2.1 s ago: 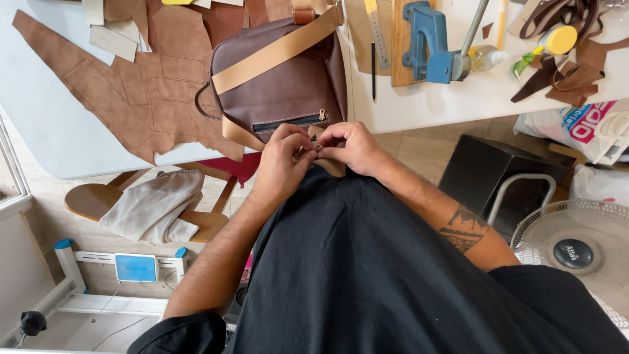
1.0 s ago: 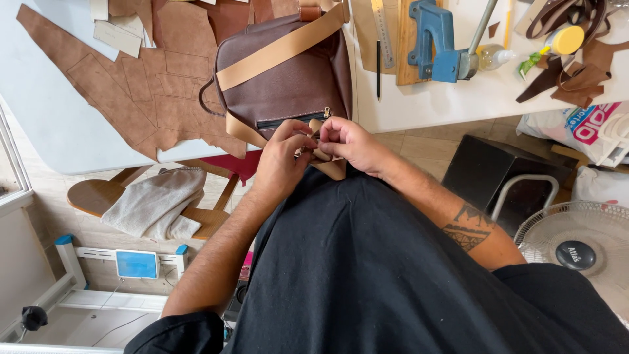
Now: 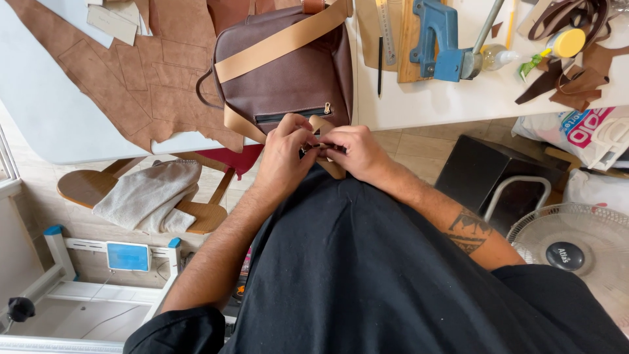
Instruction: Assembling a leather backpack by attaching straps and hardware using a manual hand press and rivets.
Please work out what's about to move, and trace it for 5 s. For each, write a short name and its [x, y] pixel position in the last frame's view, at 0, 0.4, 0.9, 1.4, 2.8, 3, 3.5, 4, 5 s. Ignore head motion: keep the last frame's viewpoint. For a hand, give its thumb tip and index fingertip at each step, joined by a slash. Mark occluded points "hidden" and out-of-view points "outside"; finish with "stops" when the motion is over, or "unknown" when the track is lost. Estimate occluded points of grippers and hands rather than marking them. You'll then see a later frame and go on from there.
tan webbing strap with metal slider: [320, 147] [326, 135] [330, 124] [356, 133] [258, 129] [315, 143] [362, 142] [354, 125] [361, 144]
wooden chair with red seat: [167, 182] [167, 182] [164, 180] [238, 194] hidden hidden hidden hidden hidden
light grey cloth: [148, 197] [148, 197] [146, 199] [219, 224] hidden hidden hidden hidden hidden
left hand: [318, 151]/[311, 145] [246, 193]/[234, 181] [223, 205]/[214, 194] [285, 216]/[278, 213] [220, 110]/[199, 91] [221, 117]/[200, 102] [309, 165]/[311, 169] [294, 108]/[318, 93] [362, 147]/[360, 142]
right hand: [321, 150]/[316, 143] [345, 130]/[343, 125] [358, 122]/[356, 116] [385, 126]/[385, 123] [364, 111]/[361, 106] [370, 119]/[369, 112] [395, 135]/[394, 129] [364, 121]/[363, 117] [367, 137]/[360, 134]

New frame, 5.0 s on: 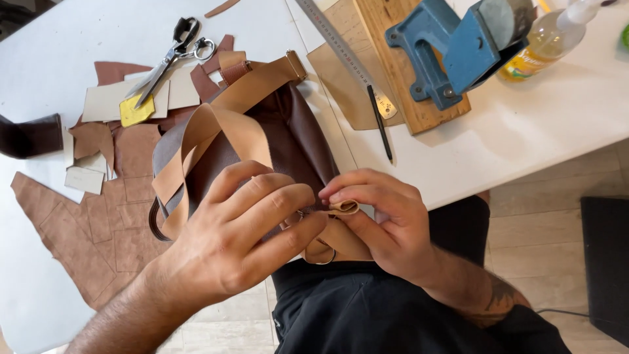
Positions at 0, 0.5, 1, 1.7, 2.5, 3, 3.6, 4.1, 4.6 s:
tan webbing strap with metal slider: [329, 224] [307, 237] [307, 236] [297, 269] [291, 216] [289, 197] [285, 200] [288, 215] [326, 203]
left hand: [324, 227]/[319, 218] [279, 209]/[279, 221] [268, 214]/[251, 237] [275, 249]/[284, 258] [231, 226]/[304, 190] [313, 191]/[311, 187] [305, 200]/[305, 197] [303, 214]/[309, 206] [350, 204]/[328, 197]
right hand: [345, 205]/[332, 203] [321, 229]/[315, 217] [312, 231]/[312, 200] [287, 254]/[293, 246] [306, 212]/[310, 207] [309, 214]/[325, 189] [304, 207]/[321, 183] [304, 219]/[323, 206] [368, 194]/[363, 178]

